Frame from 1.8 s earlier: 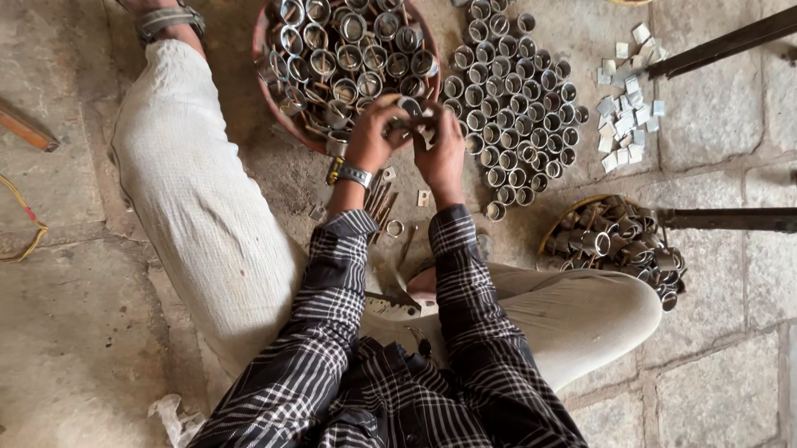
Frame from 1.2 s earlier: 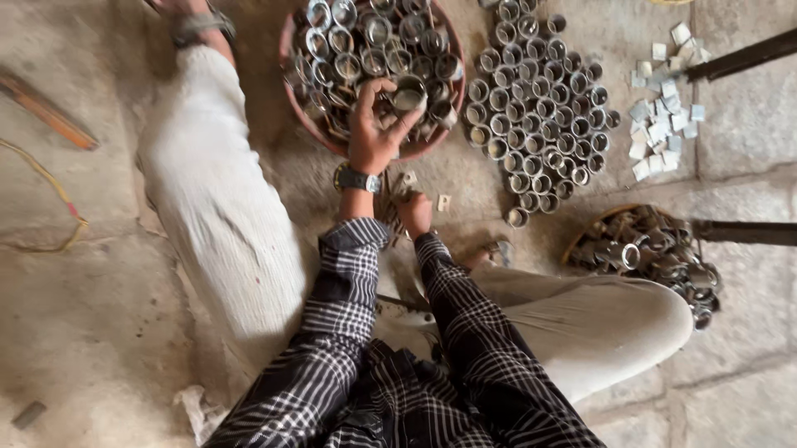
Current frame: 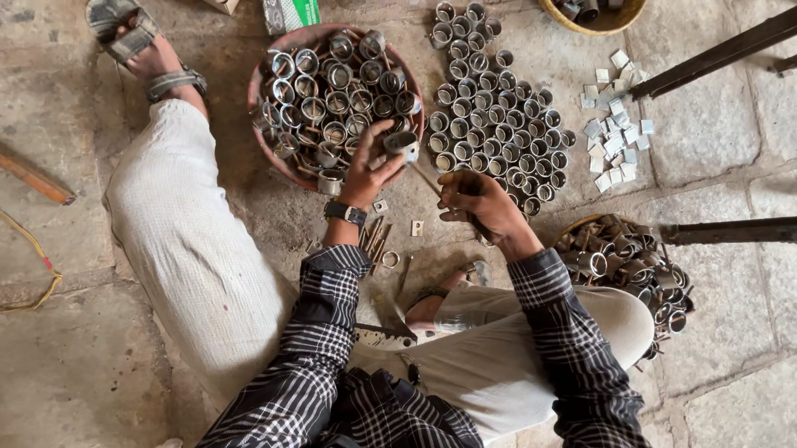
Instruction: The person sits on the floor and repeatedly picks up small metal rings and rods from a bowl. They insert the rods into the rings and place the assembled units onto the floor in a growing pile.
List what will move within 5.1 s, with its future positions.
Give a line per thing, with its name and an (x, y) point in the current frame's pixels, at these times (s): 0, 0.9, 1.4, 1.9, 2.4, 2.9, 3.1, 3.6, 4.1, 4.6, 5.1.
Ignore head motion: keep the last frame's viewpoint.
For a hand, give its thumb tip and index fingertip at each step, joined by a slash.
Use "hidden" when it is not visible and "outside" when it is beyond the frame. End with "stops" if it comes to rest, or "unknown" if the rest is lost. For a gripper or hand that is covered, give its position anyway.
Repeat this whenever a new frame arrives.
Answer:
metal ring: (401, 144) (408, 140) (408, 139) (417, 143) (439, 157) (443, 156) (443, 154) (444, 156) (454, 158) (458, 165) (437, 174)
thin metal rod: (426, 179) (435, 174) (434, 171) (442, 175) (456, 177) (458, 173) (458, 174) (456, 175) (461, 169) (463, 174) hidden
left hand: (398, 154)/(395, 130) (408, 161)/(407, 153) (408, 160)/(407, 150) (418, 164)/(418, 155) (430, 175)/(437, 168) (434, 174)/(438, 166) (437, 175)/(439, 167) (438, 175)/(442, 168) (449, 180)/(449, 172) (447, 181)/(454, 178) (297, 102)/(278, 88)
right hand: (447, 196)/(443, 184) (455, 199)/(448, 182) (451, 203)/(448, 184) (456, 200)/(455, 184) (464, 191)/(463, 178) (469, 185)/(472, 177) (471, 181)/(476, 176) (465, 183)/(466, 180) (469, 181)/(468, 175) (475, 173)/(473, 172) (452, 173)/(453, 173)

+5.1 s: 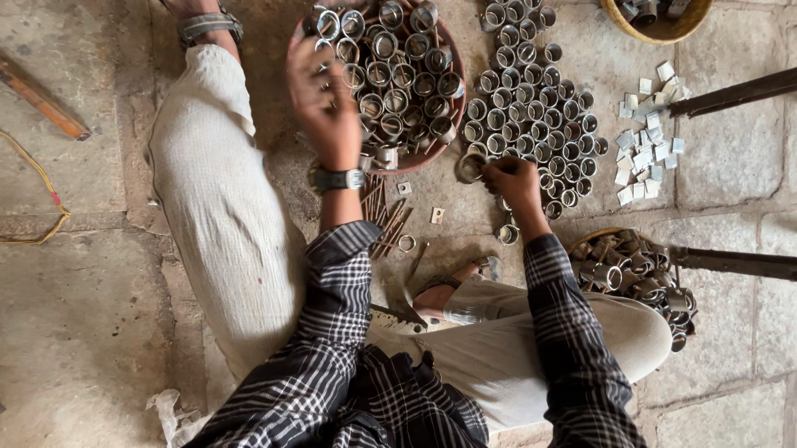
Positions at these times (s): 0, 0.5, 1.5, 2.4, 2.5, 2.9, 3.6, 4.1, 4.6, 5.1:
metal ring: (471, 167) (434, 102) hidden hidden hidden hidden hidden hidden hidden hidden
metal ring: hidden hidden (471, 154) (439, 134) (421, 110) (419, 105) (425, 103) (456, 119) (465, 129) (490, 148)
thin metal rod: hidden hidden hidden hidden hidden hidden (465, 168) (477, 166) (483, 170) (498, 173)
left hand: (345, 71)/(327, 51) (303, 61)/(289, 48) (383, 72)/(378, 62) (446, 157)/(440, 149) (432, 134)/(428, 119) (431, 127)/(428, 95) (420, 110)/(420, 108) (460, 148)/(454, 129) (471, 157)/(466, 141) (484, 172)/(486, 156)
right hand: (488, 168)/(487, 168) (447, 105)/(451, 105) (456, 167)/(466, 156) (459, 164)/(455, 160) (415, 192)/(417, 197) (385, 211)/(402, 217) (478, 194)/(473, 181) (491, 202)/(485, 182) (497, 198)/(494, 184) (504, 193)/(507, 179)

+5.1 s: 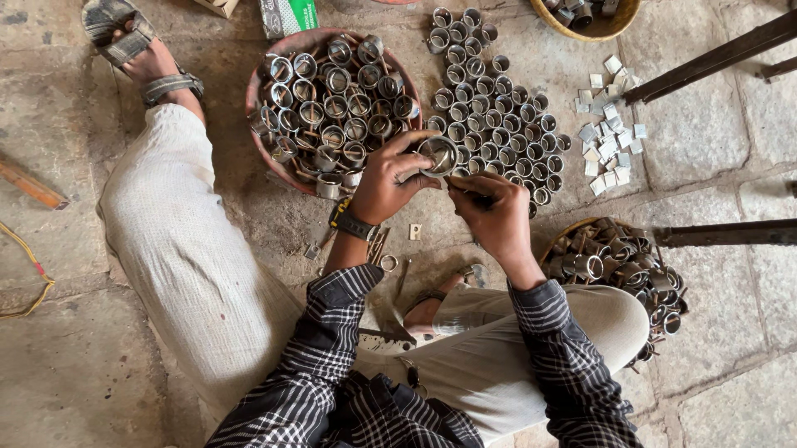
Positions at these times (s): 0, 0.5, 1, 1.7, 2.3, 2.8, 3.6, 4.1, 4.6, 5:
metal ring: (437, 156) (455, 157) (440, 152) (418, 134) (316, 77) hidden hidden hidden hidden hidden
metal ring: hidden hidden hidden hidden hidden hidden (421, 167) (382, 142) (373, 130) (380, 128)
left hand: (436, 178)/(435, 163) (449, 184)/(448, 168) (439, 177)/(435, 163) (404, 160)/(409, 138) (284, 101)/(242, 96) (301, 98)/(261, 90) (399, 145)/(394, 122) (386, 150)/(380, 148) (371, 140)/(367, 138) (385, 145)/(378, 135)
right hand: (454, 193)/(453, 179) (466, 180)/(470, 176) (451, 172)/(456, 166) (429, 135)/(427, 132) (325, 71)/(316, 63) (387, 71)/(387, 64) (430, 172)/(428, 167) (403, 192)/(406, 195) (370, 239)/(385, 244) (426, 205)/(422, 198)

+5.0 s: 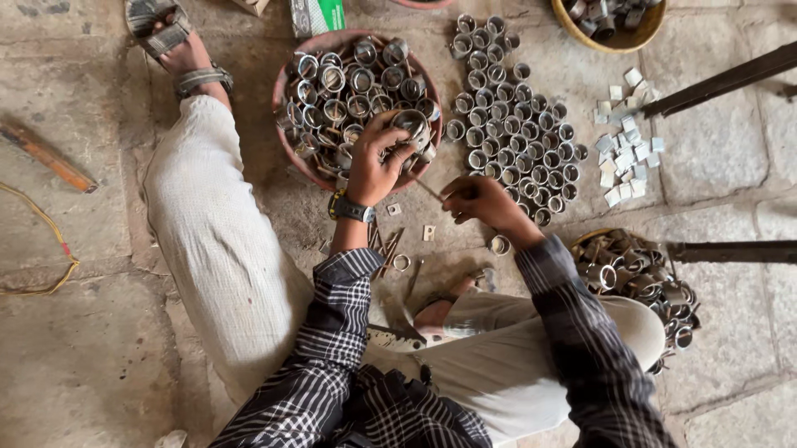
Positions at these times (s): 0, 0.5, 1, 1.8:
metal ring: (410, 128) (410, 125) (431, 131) (452, 147)
thin metal rod: (427, 189) (444, 167) (453, 169) (466, 169)
left hand: (415, 145)/(409, 135) (414, 144)/(412, 132) (436, 155)/(433, 139) (451, 169)/(456, 156)
right hand: (450, 206)/(446, 199) (467, 198)/(459, 183) (464, 192)/(462, 177) (479, 183)/(478, 175)

